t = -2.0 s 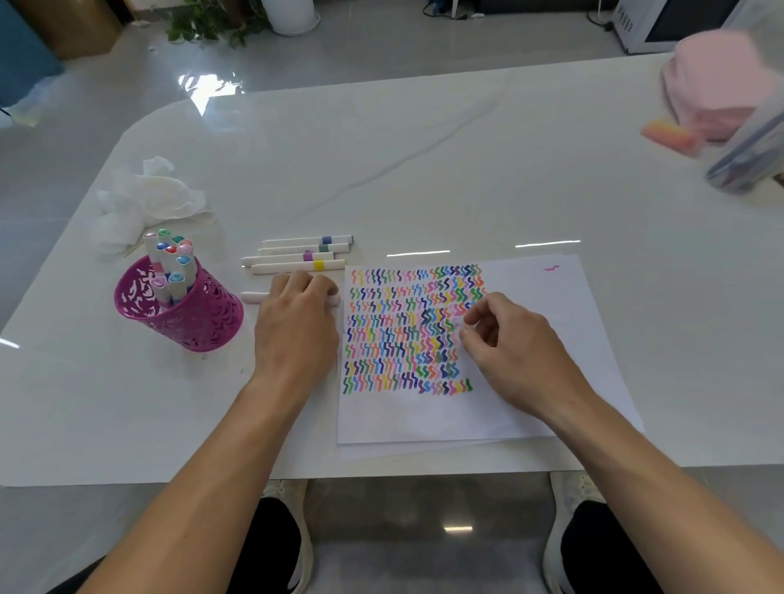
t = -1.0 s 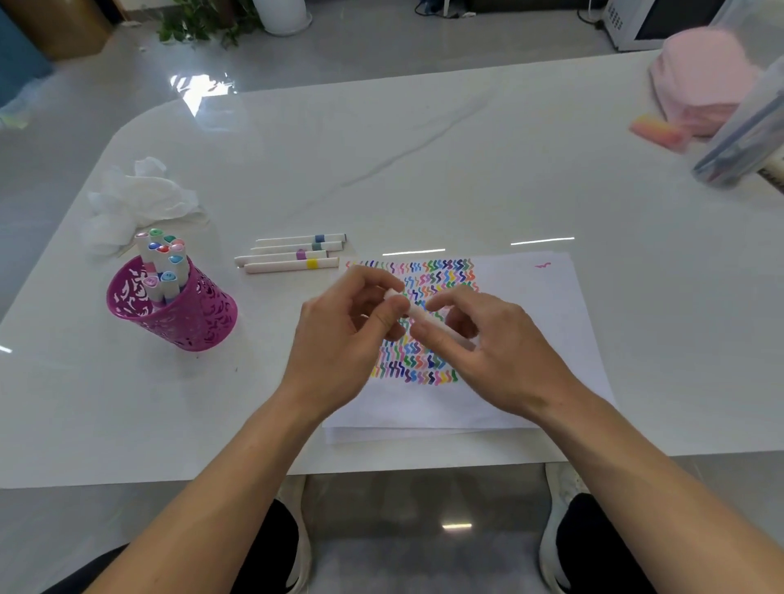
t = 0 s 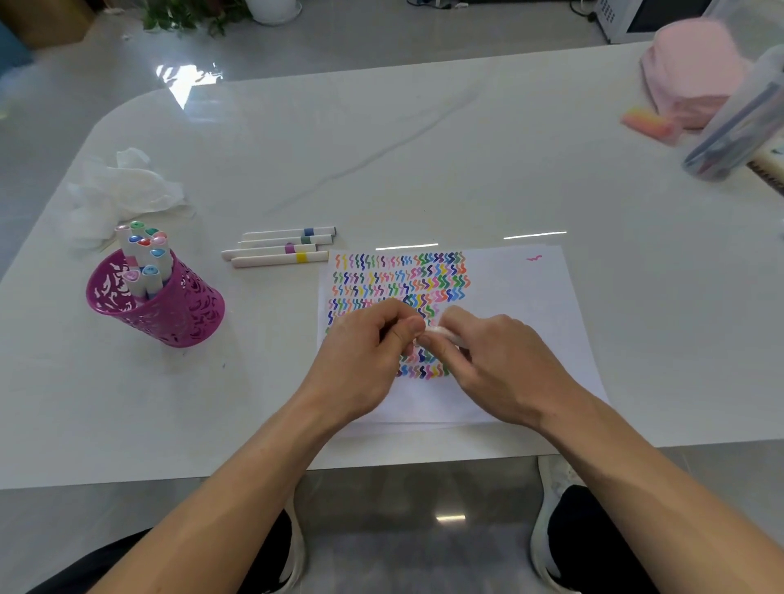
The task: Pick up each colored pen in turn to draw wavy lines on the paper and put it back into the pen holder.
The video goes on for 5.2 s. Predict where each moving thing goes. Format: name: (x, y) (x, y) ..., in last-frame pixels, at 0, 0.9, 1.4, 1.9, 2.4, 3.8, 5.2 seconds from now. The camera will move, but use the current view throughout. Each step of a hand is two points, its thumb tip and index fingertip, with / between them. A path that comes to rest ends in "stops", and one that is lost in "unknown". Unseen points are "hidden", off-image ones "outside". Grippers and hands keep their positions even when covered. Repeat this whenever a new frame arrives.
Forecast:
white marker with peach band: (446, 334) (494, 314) (488, 320) (489, 320) (492, 320) (467, 282) (294, 259)
left hand: (414, 316)/(422, 334) (415, 352)/(410, 337) (415, 352)/(410, 339) (416, 352)/(407, 341) (416, 352)/(408, 339) (403, 299)/(416, 289) (293, 228)/(290, 207)
right hand: (423, 337)/(449, 346) (467, 298)/(454, 303) (454, 305)/(475, 314) (454, 309)/(479, 319) (457, 309)/(481, 318) (457, 282)/(446, 283) (435, 316)/(444, 309)

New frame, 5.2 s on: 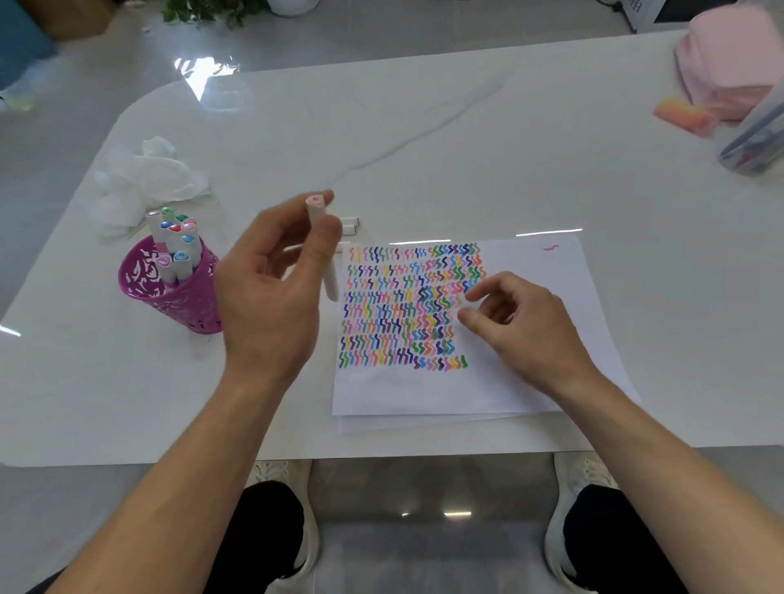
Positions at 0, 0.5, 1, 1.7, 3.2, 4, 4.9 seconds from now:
white marker with peach band: (323, 247) (139, 245) (83, 246) (161, 269) (165, 254) stops
white marker with yellow band: (334, 240) (334, 240) (334, 240) (334, 240) (302, 252) (320, 245) (469, 322)
left hand: (327, 214)/(324, 193) (72, 201)/(60, 156) (22, 219)/(30, 184) (143, 265)/(151, 245) (324, 265)/(320, 235) (344, 238)/(346, 238) (438, 310)/(440, 320)
right hand: (461, 308)/(470, 302) (458, 318)/(459, 318) (457, 318)/(457, 318) (457, 318)/(457, 318) (471, 319)/(471, 322) (467, 312)/(470, 310) (442, 324)/(449, 322)

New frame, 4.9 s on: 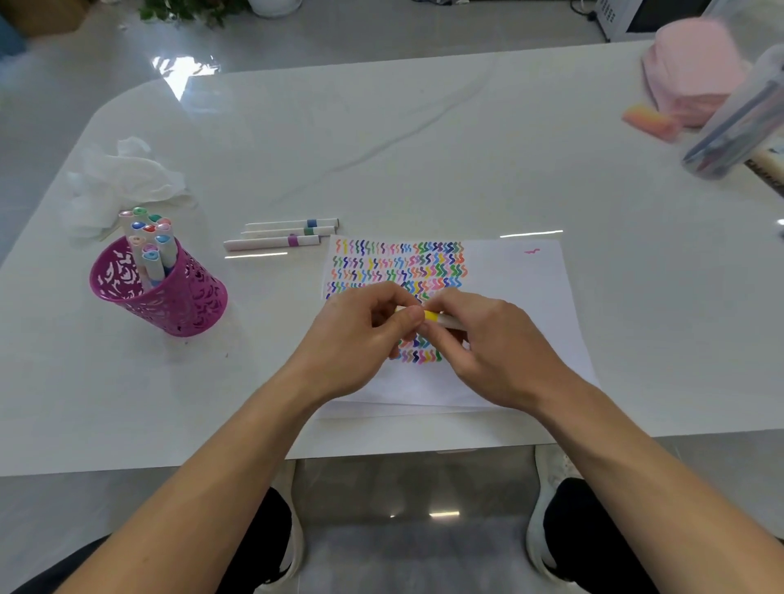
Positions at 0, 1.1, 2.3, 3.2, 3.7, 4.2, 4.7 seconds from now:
white marker with yellow band: (443, 320) (461, 321) (489, 307) (488, 307) (492, 307) (508, 280) (485, 269)
left hand: (415, 309)/(417, 319) (396, 297)/(400, 306) (410, 337)/(409, 333) (410, 336)/(409, 334) (411, 336)/(410, 332) (410, 308)/(411, 306) (401, 290)/(414, 296)
right hand: (420, 323)/(427, 321) (441, 310)/(452, 304) (459, 295)/(479, 300) (458, 298)/(480, 304) (463, 296)/(483, 303) (470, 274)/(471, 265) (464, 269)/(456, 276)

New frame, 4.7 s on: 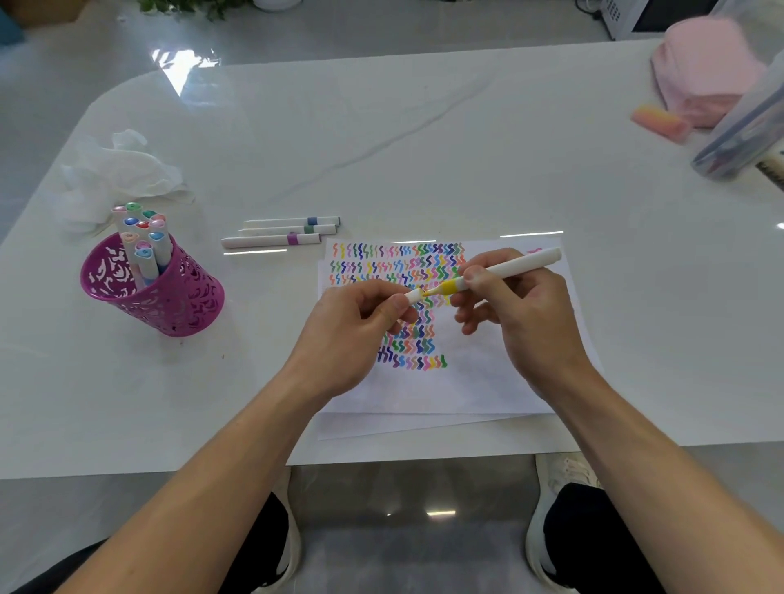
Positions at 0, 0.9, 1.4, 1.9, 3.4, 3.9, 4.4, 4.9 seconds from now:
white marker with yellow band: (492, 272) (475, 278) (473, 283) (399, 268) (134, 262) (139, 277) stops
left hand: (403, 292)/(417, 298) (411, 301)/(423, 286) (408, 302)/(427, 295) (372, 263)/(374, 264) (128, 254)/(123, 236) (157, 276)/(112, 235) (298, 275)/(297, 260) (305, 261)/(298, 223)
right hand: (470, 271)/(461, 278) (456, 277)/(458, 285) (451, 285)/(447, 290) (475, 257)/(475, 267) (459, 295)/(457, 297) stops

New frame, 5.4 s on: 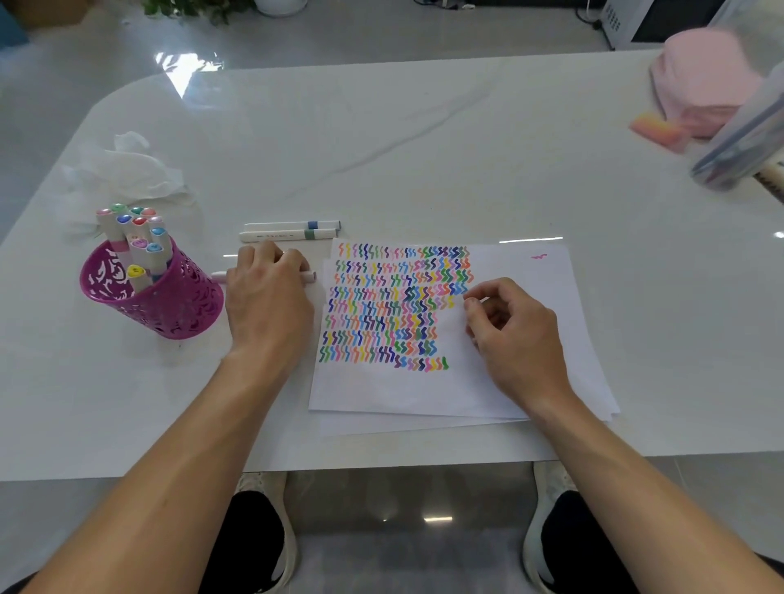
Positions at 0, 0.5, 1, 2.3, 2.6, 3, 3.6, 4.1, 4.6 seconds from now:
white marker with purple band: (265, 277) (323, 249) (439, 317) (488, 301) (491, 291) (502, 313) (496, 314) (501, 315) (521, 298)
left hand: (293, 272)/(298, 268) (350, 241)/(361, 223) (415, 293)/(405, 298) (400, 302)/(403, 304) (402, 317)/(404, 317) (402, 319)/(403, 319) (400, 319)/(397, 319) (401, 318)/(396, 317) (408, 313)/(405, 313)
right hand: (471, 299)/(468, 300) (468, 297)/(465, 298) (404, 334)/(421, 297) (476, 298)/(478, 286) (469, 299)/(464, 283) (469, 300)/(492, 301) (465, 300)/(492, 311) (469, 304)/(496, 312) (490, 283)/(496, 277)

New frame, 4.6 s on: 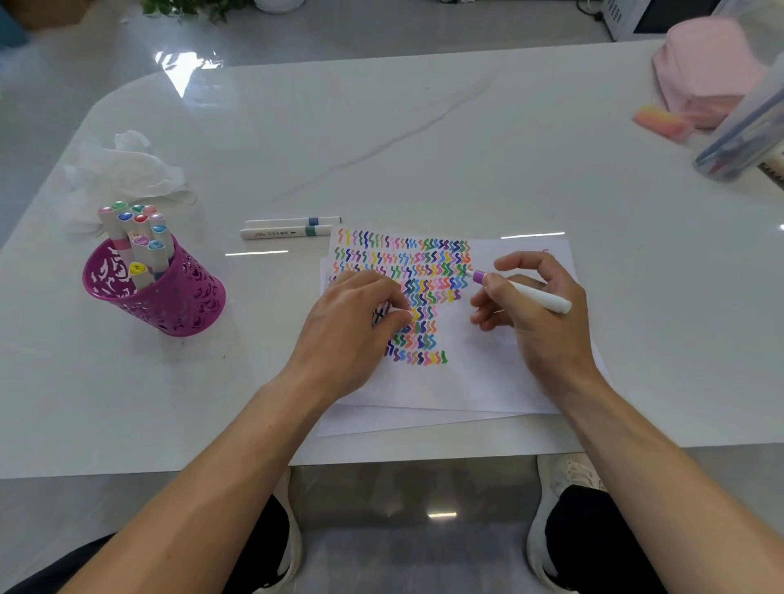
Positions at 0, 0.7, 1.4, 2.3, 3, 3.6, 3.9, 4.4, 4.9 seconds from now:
white marker with purple band: (522, 291) (493, 278) (480, 283) (455, 279) (274, 267) outside (85, 252) (147, 272) hidden
left hand: (409, 308)/(406, 308) (406, 283)/(424, 287) (415, 300)/(422, 303) (399, 282)/(408, 283) (243, 212)/(250, 203) outside (57, 226)/(72, 204) (150, 260)/(133, 255) (193, 260)/(164, 232)
right hand: (491, 277)/(497, 271) (476, 276)/(473, 276) (463, 287)/(456, 289) (452, 282)/(444, 284) (458, 303)/(460, 310) (448, 307)/(450, 313) stops

